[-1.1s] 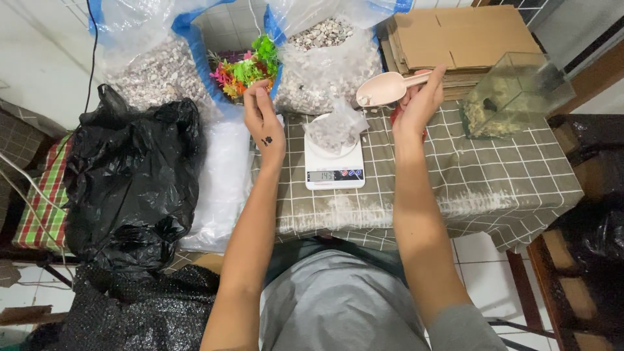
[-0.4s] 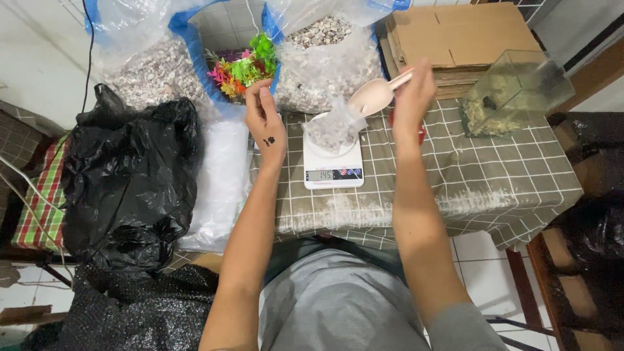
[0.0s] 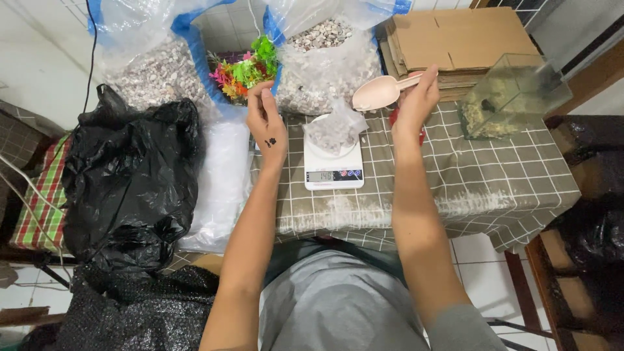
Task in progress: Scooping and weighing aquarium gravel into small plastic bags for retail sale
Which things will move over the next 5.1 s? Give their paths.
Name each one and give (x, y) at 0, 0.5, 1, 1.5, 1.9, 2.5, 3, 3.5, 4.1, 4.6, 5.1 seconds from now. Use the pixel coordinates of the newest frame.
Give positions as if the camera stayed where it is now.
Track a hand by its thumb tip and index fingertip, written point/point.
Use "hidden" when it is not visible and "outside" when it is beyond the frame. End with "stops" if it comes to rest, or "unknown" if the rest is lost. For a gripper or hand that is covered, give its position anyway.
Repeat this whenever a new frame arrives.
pale pink plastic scoop: (384, 90) (386, 89) (378, 94) (387, 87) (388, 86) (384, 44) (352, 31) (320, 20) outside outside hidden
left hand: (266, 93)/(275, 85) (265, 93)/(275, 85) (266, 93)/(276, 85) (268, 93)/(277, 85) (273, 93)/(282, 87) (287, 77)/(291, 61) (306, 87)/(297, 51) (333, 50)/(319, 8) outside outside (316, 44)/(301, 18)
right hand: (436, 69)/(411, 80) (440, 69)/(414, 80) (428, 68)/(403, 80) (440, 68)/(415, 78) (445, 69)/(418, 79) (438, 41)/(417, 51) (387, 19)/(374, 23) (343, 23)/(338, 0) outside outside (354, 48)/(351, 37)

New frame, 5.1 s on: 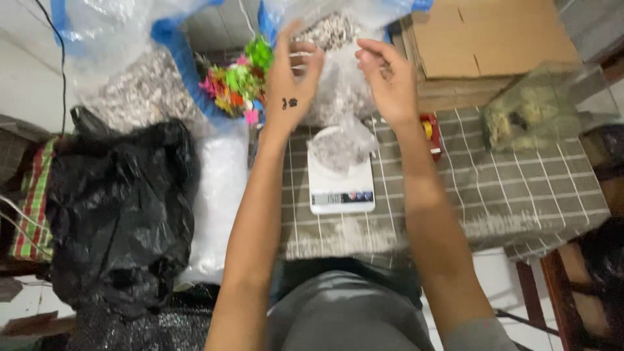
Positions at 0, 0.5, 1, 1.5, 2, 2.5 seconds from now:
small clear plastic bag of gravel: (342, 145) (350, 146) (331, 134) (342, 128) (341, 157) (338, 162)
left hand: (320, 53)/(301, 21) (347, 133)/(351, 118) (307, 104)/(301, 103) (319, 108)/(317, 98) (325, 131)/(321, 127) (299, 129)/(298, 121)
right hand: (365, 54)/(360, 40) (382, 95)/(365, 95) (339, 125)/(339, 100) (354, 109)/(353, 106) (337, 134)/(339, 129) (335, 143)/(332, 148)

